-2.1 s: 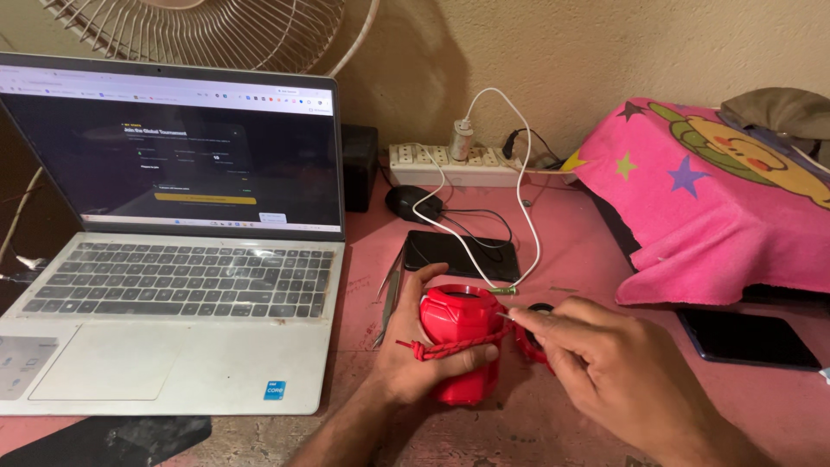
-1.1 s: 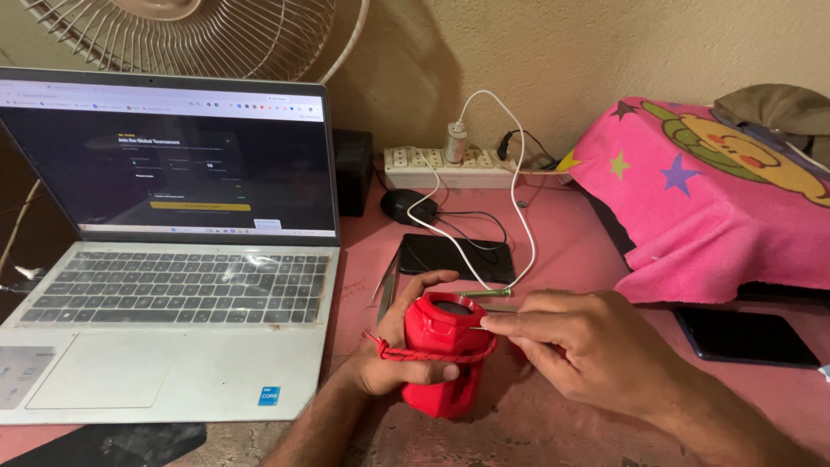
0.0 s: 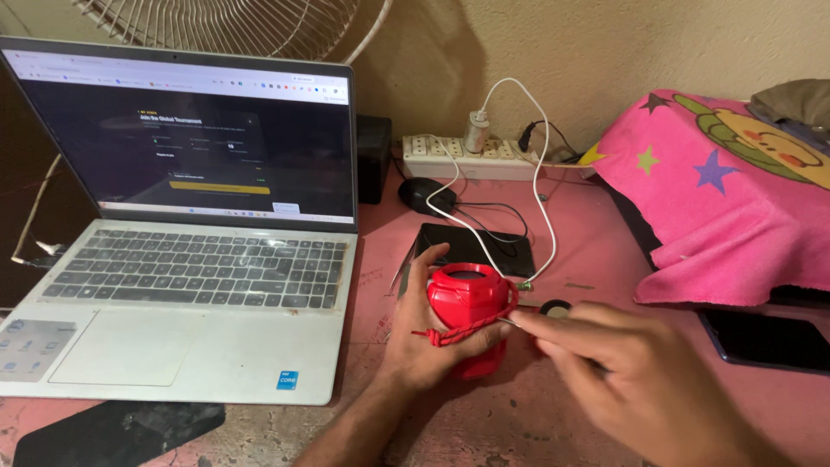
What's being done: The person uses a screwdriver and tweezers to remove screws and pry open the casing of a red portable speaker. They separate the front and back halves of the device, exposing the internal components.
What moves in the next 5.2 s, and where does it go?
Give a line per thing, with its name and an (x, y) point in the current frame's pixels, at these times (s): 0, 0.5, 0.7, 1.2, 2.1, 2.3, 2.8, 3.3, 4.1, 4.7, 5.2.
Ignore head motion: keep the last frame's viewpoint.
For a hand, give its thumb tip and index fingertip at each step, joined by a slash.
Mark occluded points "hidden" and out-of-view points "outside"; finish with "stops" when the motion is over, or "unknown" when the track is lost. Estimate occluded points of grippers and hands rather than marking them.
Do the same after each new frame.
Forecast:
red portable speaker: (468, 318) (471, 322) (471, 322) (475, 323) (472, 305) (472, 306) (469, 297) (463, 291) (454, 283) (471, 298) (515, 419)
green-handled screwdriver: (529, 332) (524, 325) (521, 324) (524, 328) (510, 299) (508, 306) (504, 292) (501, 299) (489, 282) (516, 301) (589, 449)
red plastic ring cap: (467, 278) (470, 282) (471, 282) (474, 285) (469, 271) (468, 272) (468, 266) (462, 263) (452, 256) (470, 268) (498, 381)
left hand: (505, 337)/(440, 247) (504, 341)/(444, 243) (502, 342)/(443, 245) (506, 348)/(450, 252) (506, 316)/(453, 260) (506, 323)/(452, 259) (503, 313)/(447, 261) (499, 315)/(439, 250) (491, 310)/(427, 250) (500, 337)/(456, 262) (527, 461)/(539, 345)
right hand: (555, 344)/(521, 306) (536, 331)/(504, 302) (535, 334)/(503, 307) (542, 344)/(503, 312) (527, 317)/(504, 283) (526, 324)/(507, 288) (518, 297)/(499, 275) (505, 301)/(495, 270) (496, 287)/(482, 264) (527, 304)/(506, 279) outside/(573, 432)

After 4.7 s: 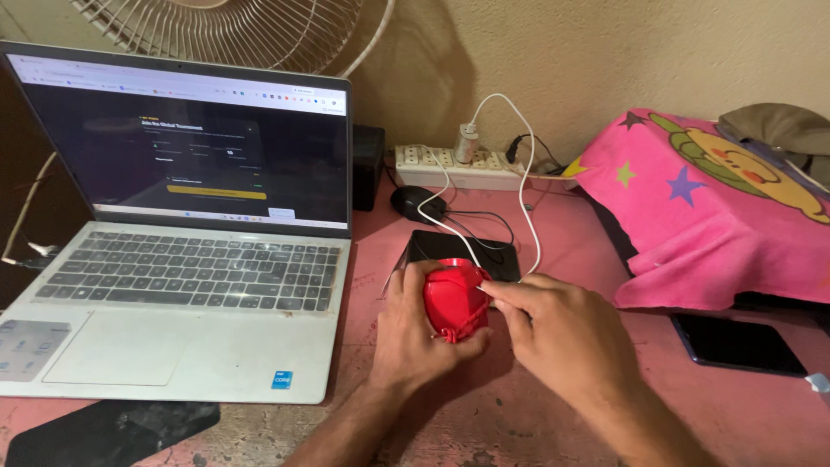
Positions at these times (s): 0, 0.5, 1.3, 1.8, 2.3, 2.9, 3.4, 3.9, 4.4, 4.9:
red portable speaker: (456, 298) (496, 407) (488, 430) (498, 411) (485, 388) (475, 368) (476, 373) (468, 369) (460, 359) (456, 355)
green-handled screwdriver: (498, 300) (567, 441) (544, 459) (548, 447) (519, 444) (517, 413) (525, 418) (534, 375) (521, 329) (510, 363)
red plastic ring cap: (455, 270) (481, 373) (483, 394) (492, 382) (480, 367) (469, 334) (471, 340) (461, 327) (454, 317) (447, 313)
left hand: (483, 334)/(442, 264) (506, 444)/(518, 340) (515, 420)/(536, 397) (520, 445)/(519, 361) (506, 435)/(512, 348) (503, 392)/(478, 315) (497, 394)/(480, 321) (492, 366)/(485, 304) (483, 353)/(474, 301) (476, 342)/(471, 298)
right hand: (508, 302)/(489, 280) outside/(552, 426) outside/(561, 460) outside/(557, 449) outside/(537, 451) (537, 442)/(534, 421) (543, 432)/(544, 427) (521, 379)/(516, 362) (511, 341)/(505, 328) (499, 360)/(495, 346)

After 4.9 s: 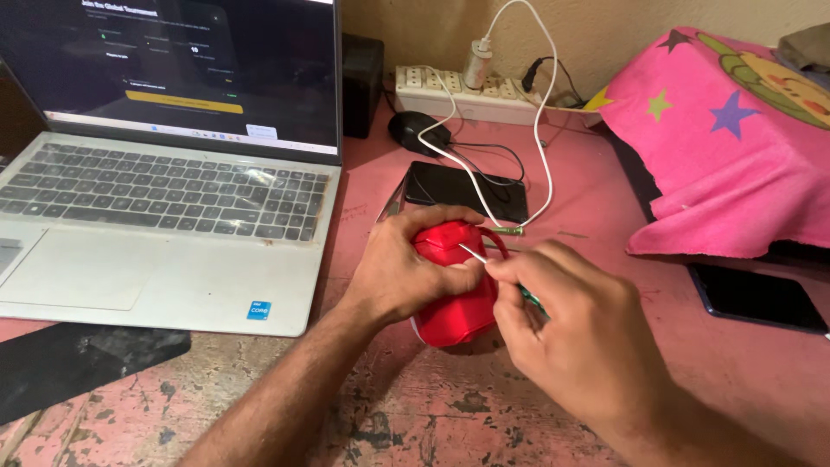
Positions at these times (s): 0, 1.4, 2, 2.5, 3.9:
red portable speaker: (453, 283) (459, 285) (462, 284) (473, 287) (474, 338)
green-handled screwdriver: (516, 285) (517, 306) (519, 312) (524, 312) (519, 333)
red plastic ring cap: (445, 236) (454, 242) (455, 240) (463, 241) (466, 302)
left hand: (477, 268)/(474, 222) (480, 284)/(480, 226) (490, 294)/(490, 217) (482, 303)/(486, 217) (489, 359)/(514, 309)
right hand: (504, 283)/(500, 266) (508, 295)/(504, 278) (501, 295)/(499, 283) (511, 300)/(507, 279) (577, 352)/(512, 328)

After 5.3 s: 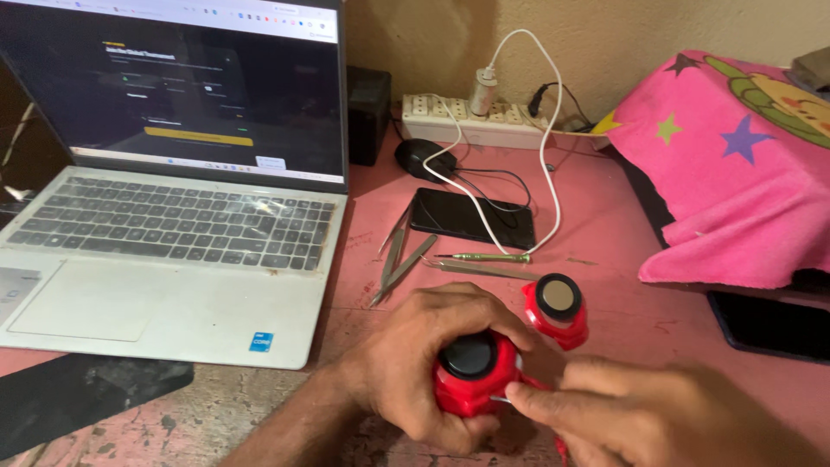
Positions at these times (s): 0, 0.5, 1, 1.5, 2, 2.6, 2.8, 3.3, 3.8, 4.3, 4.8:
red portable speaker: (476, 376) (478, 375) (473, 353) (476, 329) (475, 329) (473, 328) (457, 340) (454, 339) (450, 339) (450, 340) (468, 340)
green-handled screwdriver: (521, 403) (520, 408) (523, 387) (534, 375) (524, 362) (522, 356) (521, 363) (555, 358) (506, 327) (491, 321) (492, 309)
red plastic ring cap: (472, 359) (476, 360) (474, 343) (476, 318) (476, 318) (473, 315) (454, 292) (453, 288) (451, 289) (448, 290) (459, 285)
left hand: (479, 420)/(513, 346) (483, 428)/(518, 317) (490, 437)/(493, 273) (497, 397)/(483, 245) (503, 403)/(484, 251) (493, 393)/(475, 241) (481, 362)/(445, 228) (473, 354)/(442, 227) (471, 357)/(447, 226) (473, 360)/(452, 227) (488, 345)/(465, 235)
right hand: (575, 431)/(516, 390) (558, 418)/(518, 396) (532, 401)/(512, 377) (547, 398)/(528, 350) (484, 375)/(524, 358) (490, 372)/(528, 357) (506, 366)/(531, 362) (527, 360)/(510, 300) (541, 342)/(494, 311) (539, 346)/(507, 328) (501, 321)/(489, 298)

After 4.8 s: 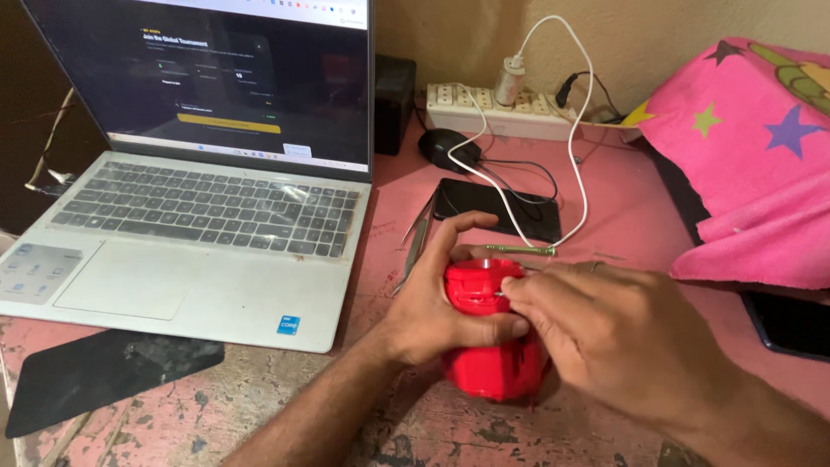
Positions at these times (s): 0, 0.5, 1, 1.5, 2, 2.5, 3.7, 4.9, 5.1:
red portable speaker: (493, 330) (490, 309) (519, 324) (528, 324) (686, 265) (670, 263) (673, 262) (646, 275) (645, 278)
green-handled screwdriver: (519, 298) (573, 357) (610, 354) (650, 352) (694, 349) stops
red plastic ring cap: (485, 274) (492, 274) (534, 303) (479, 247) (494, 248) (528, 290) (492, 285) stops
left hand: (514, 335)/(491, 224) (519, 337)/(477, 207) (550, 359)/(536, 268) (454, 225)/(472, 224) (495, 241)/(486, 214) (531, 241)/(503, 265) (430, 321)/(431, 300) (457, 326)/(453, 343) (518, 326)/(526, 331)
right hand: (528, 310)/(516, 287) (536, 338)/(538, 305) (484, 395)/(531, 279) (506, 382)/(547, 275) (676, 290)/(684, 231) (683, 276)/(669, 251) (685, 270)/(672, 249) (649, 291)/(641, 258) (643, 304)/(635, 251)

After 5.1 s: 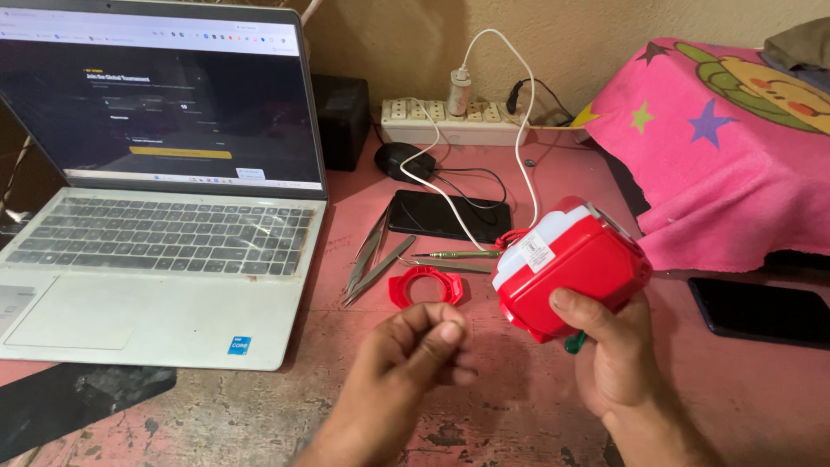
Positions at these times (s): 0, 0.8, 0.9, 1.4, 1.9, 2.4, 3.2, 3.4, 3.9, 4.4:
red portable speaker: (571, 270) (546, 285) (539, 295) (535, 318) (488, 321) (477, 331) (499, 320) (491, 330) (487, 335) (485, 345)
left hand: (452, 327)/(464, 332) (453, 346)/(449, 326) (445, 343)/(441, 318) (441, 341)/(443, 336) (474, 398)/(438, 265) (483, 404)/(451, 301) (460, 404)/(406, 278) (474, 419)/(437, 281) (453, 403)/(432, 284) (443, 415)/(440, 276)
right hand: (565, 297)/(564, 244) (500, 336)/(577, 240) (490, 346)/(577, 247) (494, 357)/(589, 274) (463, 391)/(522, 264) (461, 376)/(508, 283) (492, 389)/(503, 263) (484, 410)/(496, 269) (485, 415)/(494, 277) (468, 390)/(519, 286)

